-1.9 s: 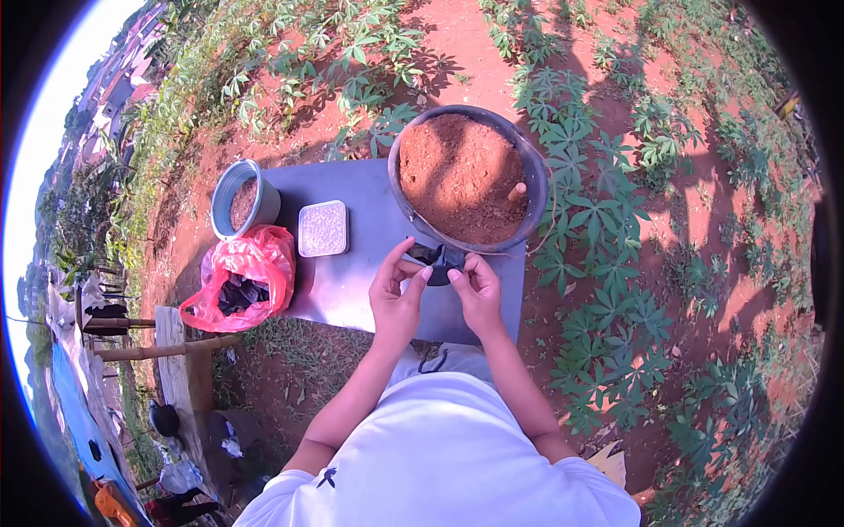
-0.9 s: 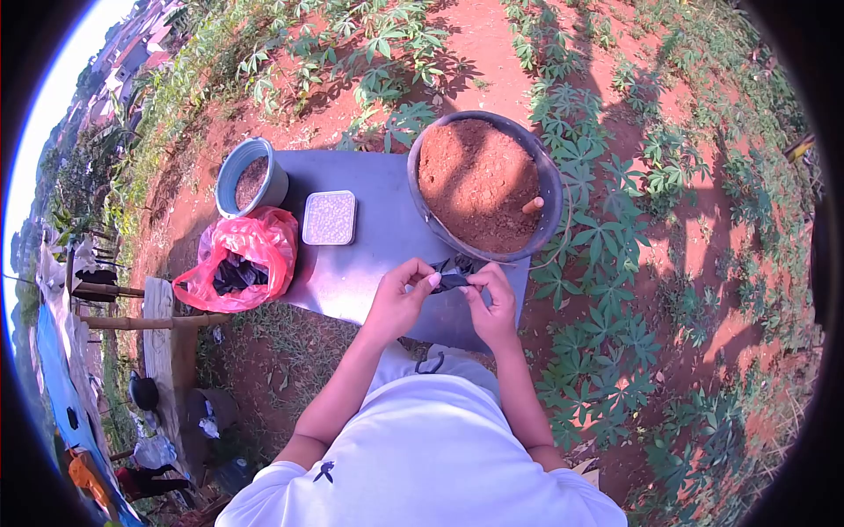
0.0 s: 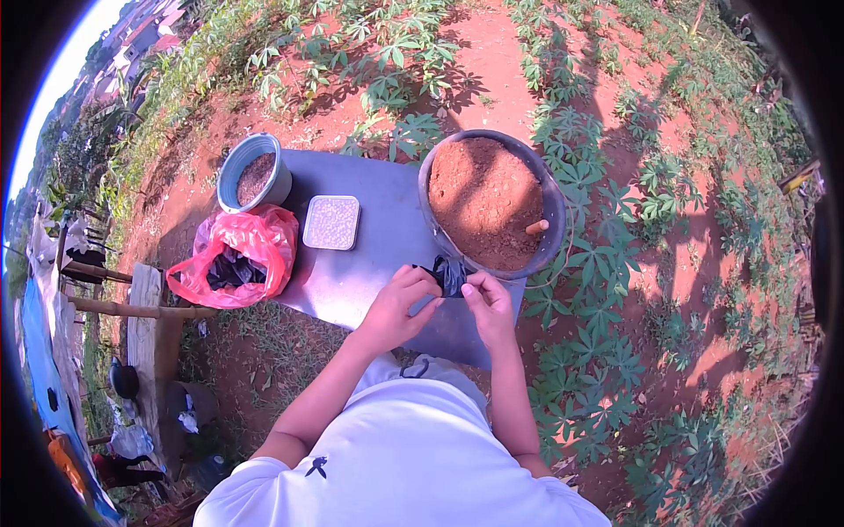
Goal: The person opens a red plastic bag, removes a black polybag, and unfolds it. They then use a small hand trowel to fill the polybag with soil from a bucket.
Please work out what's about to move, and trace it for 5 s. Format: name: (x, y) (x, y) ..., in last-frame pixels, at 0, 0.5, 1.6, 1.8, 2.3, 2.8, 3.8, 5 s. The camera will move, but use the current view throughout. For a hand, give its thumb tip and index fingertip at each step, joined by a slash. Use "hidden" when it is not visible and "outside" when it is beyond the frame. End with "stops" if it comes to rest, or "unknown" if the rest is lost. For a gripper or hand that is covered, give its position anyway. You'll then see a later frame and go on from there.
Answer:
small black polybag: (448, 277) (402, 258) (393, 262) (411, 265) (443, 263) (466, 261) (476, 287) (484, 281)
left hand: (440, 302)/(437, 295) (380, 272)/(381, 273) (374, 278)/(370, 274) (391, 287)/(391, 282) (437, 292)/(434, 286) (443, 277)/(440, 273) (466, 282)/(465, 283) (477, 294)/(472, 278)
right hand: (461, 286)/(462, 288) (416, 273)/(421, 281) (393, 275)/(412, 282) (413, 281)/(433, 290) (456, 286)/(467, 293) (475, 289)/(490, 295) (491, 301)/(500, 281) (493, 290)/(496, 277)

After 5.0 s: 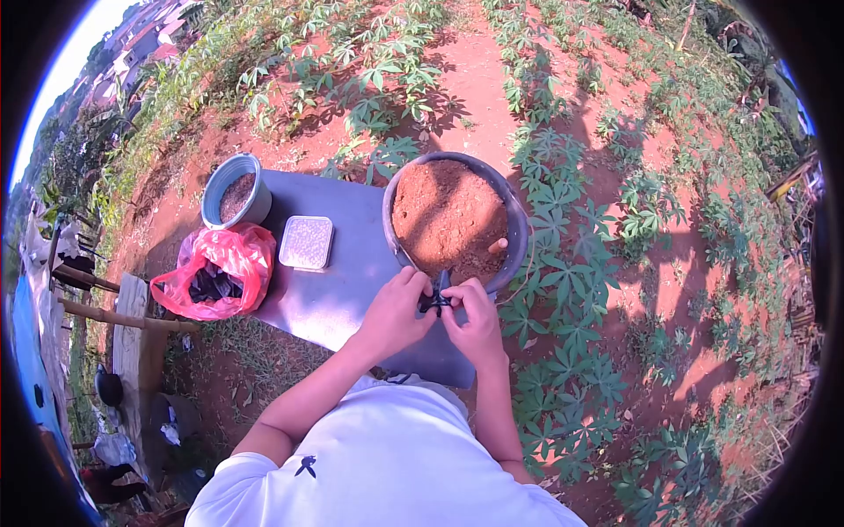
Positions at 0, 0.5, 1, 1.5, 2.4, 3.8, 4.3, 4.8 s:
small black polybag: (437, 298) (431, 287) (421, 294) (418, 299) (402, 287) (398, 306) (390, 300) (391, 298)
left hand: (430, 310)/(424, 294) (419, 304)/(412, 295) (408, 305)/(396, 293) (400, 321)/(391, 309) (381, 303)/(372, 288) (395, 311)/(389, 293) (375, 307)/(363, 295) (379, 309)/(375, 293)
right hand: (446, 307)/(447, 293) (429, 305)/(447, 299) (436, 310)/(443, 302) (439, 316)/(444, 290) (419, 298)/(412, 265) (405, 310)/(397, 283) (406, 312)/(401, 280) (398, 311)/(399, 268)

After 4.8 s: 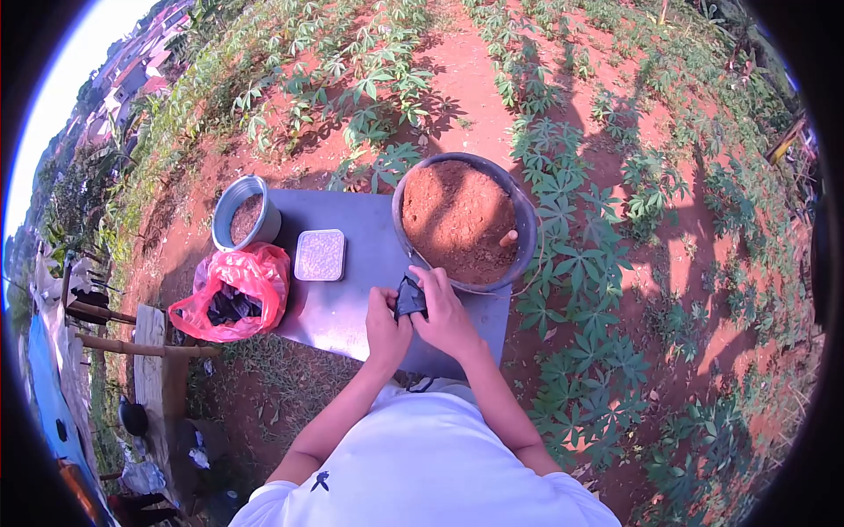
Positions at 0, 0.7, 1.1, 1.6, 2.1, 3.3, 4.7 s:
small black polybag: (410, 299) (429, 303) (420, 305) (418, 304) (417, 303) (414, 318) (384, 300)
left hand: (399, 312)/(394, 296) (414, 322)/(406, 306) (416, 317)/(405, 307) (417, 316)/(405, 302) (405, 318)/(397, 301) (428, 338)/(416, 307) (397, 326)/(386, 285)
right hand: (418, 312)/(415, 269) (449, 311)/(437, 273) (437, 313)/(429, 274) (431, 311)/(422, 274) (436, 311)/(424, 278) (511, 239)/(524, 199) (509, 245)/(510, 231)

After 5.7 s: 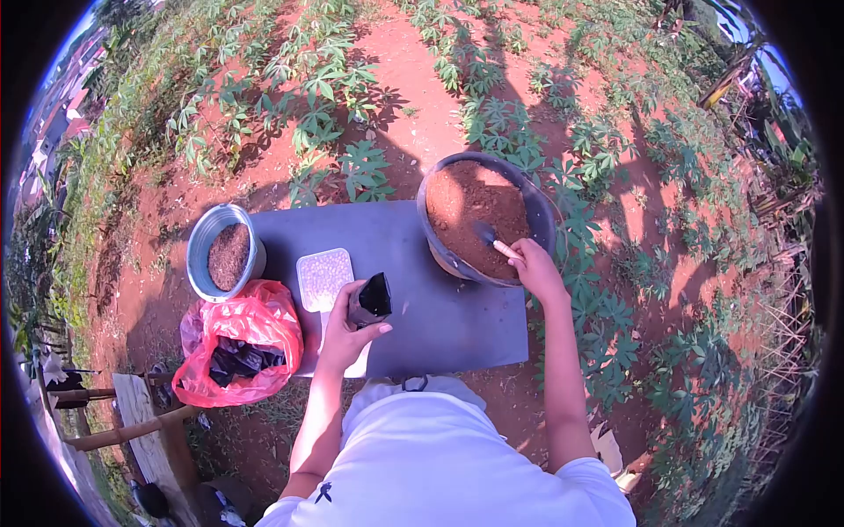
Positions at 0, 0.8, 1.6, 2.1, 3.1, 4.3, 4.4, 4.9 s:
small black polybag: (371, 300) (379, 295) (443, 291) (440, 292) (454, 258) (478, 235) (483, 238) (494, 243)
small hand trowel with wooden handle: (498, 245) (488, 254) (503, 244) (508, 248) (528, 251) (520, 238) stops
left hand: (391, 329)/(369, 282) (398, 323)/(369, 267) (473, 309)/(440, 264) (472, 311)/(442, 273) (468, 279)/(458, 237) (476, 258)/(484, 219) (481, 262)/(488, 223) (497, 265)/(500, 227)
right hand: (510, 259)/(515, 250) (507, 264)/(507, 259) (527, 244)/(525, 237) (530, 253)/(530, 246) (551, 260)/(549, 255) (551, 245)/(548, 237) (549, 245)/(546, 238) (548, 243)/(545, 229)

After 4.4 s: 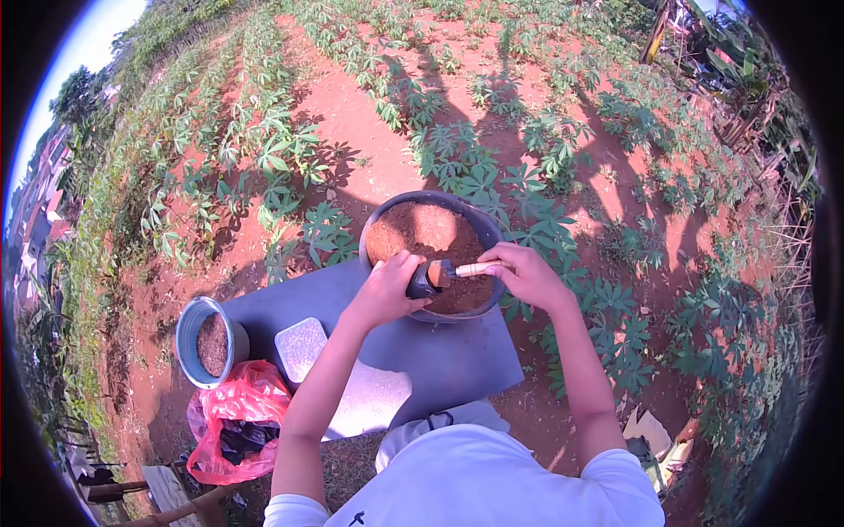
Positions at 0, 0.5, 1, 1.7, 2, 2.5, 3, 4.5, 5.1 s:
small black polybag: (421, 281) (434, 282) (432, 283) (427, 291) (419, 280) (399, 273) (393, 293) (385, 301) (392, 298)
small hand trowel with wooden handle: (459, 270) (462, 271) (455, 262) (483, 246) (506, 254) (487, 277) (490, 289) (477, 234) (469, 251)
left hand: (425, 304)/(422, 265) (443, 303)/(436, 264) (449, 298)/(432, 264) (442, 305)/(424, 266) (430, 294)/(412, 259) (418, 287)/(394, 254) (418, 306)/(394, 275) (412, 310)/(385, 281) (418, 308)/(392, 280)
right hand: (488, 268)/(485, 262) (484, 268)/(478, 254) (462, 258)/(458, 236) (505, 248)/(500, 231) (529, 254)/(528, 235) (506, 275)/(508, 266) (516, 290)/(514, 282) (493, 243)/(484, 232) (487, 262)/(480, 252)

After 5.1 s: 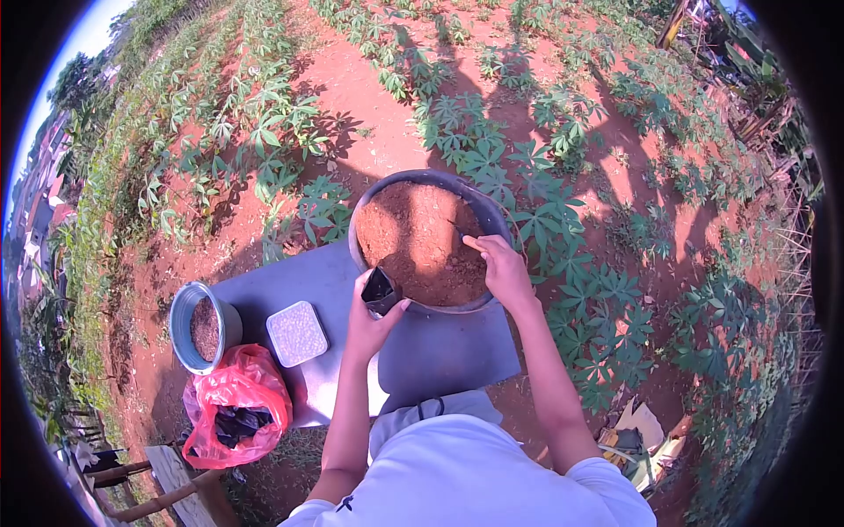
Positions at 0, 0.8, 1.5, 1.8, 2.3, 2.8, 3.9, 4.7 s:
small black polybag: (380, 291) (375, 299) (368, 303) (374, 301) (400, 299) (406, 308) (406, 302) (407, 245)
small hand trowel with wooden handle: (467, 240) (463, 275) (480, 273) (491, 269) (483, 282) (450, 298) (443, 293) (520, 254)
left hand: (408, 302)/(381, 270) (400, 308)/(373, 279) (393, 311)/(365, 282) (400, 311)/(374, 280) (414, 315)/(395, 274) (417, 326)/(404, 282) (420, 317)/(402, 276) (437, 246)/(401, 228)
right hand: (486, 253)/(479, 242) (486, 292)/(479, 278) (510, 278)/(502, 271) (526, 271)/(516, 266) (534, 274)/(518, 272) (497, 279)/(483, 280) (480, 295)/(471, 282) (555, 254)/(545, 248)

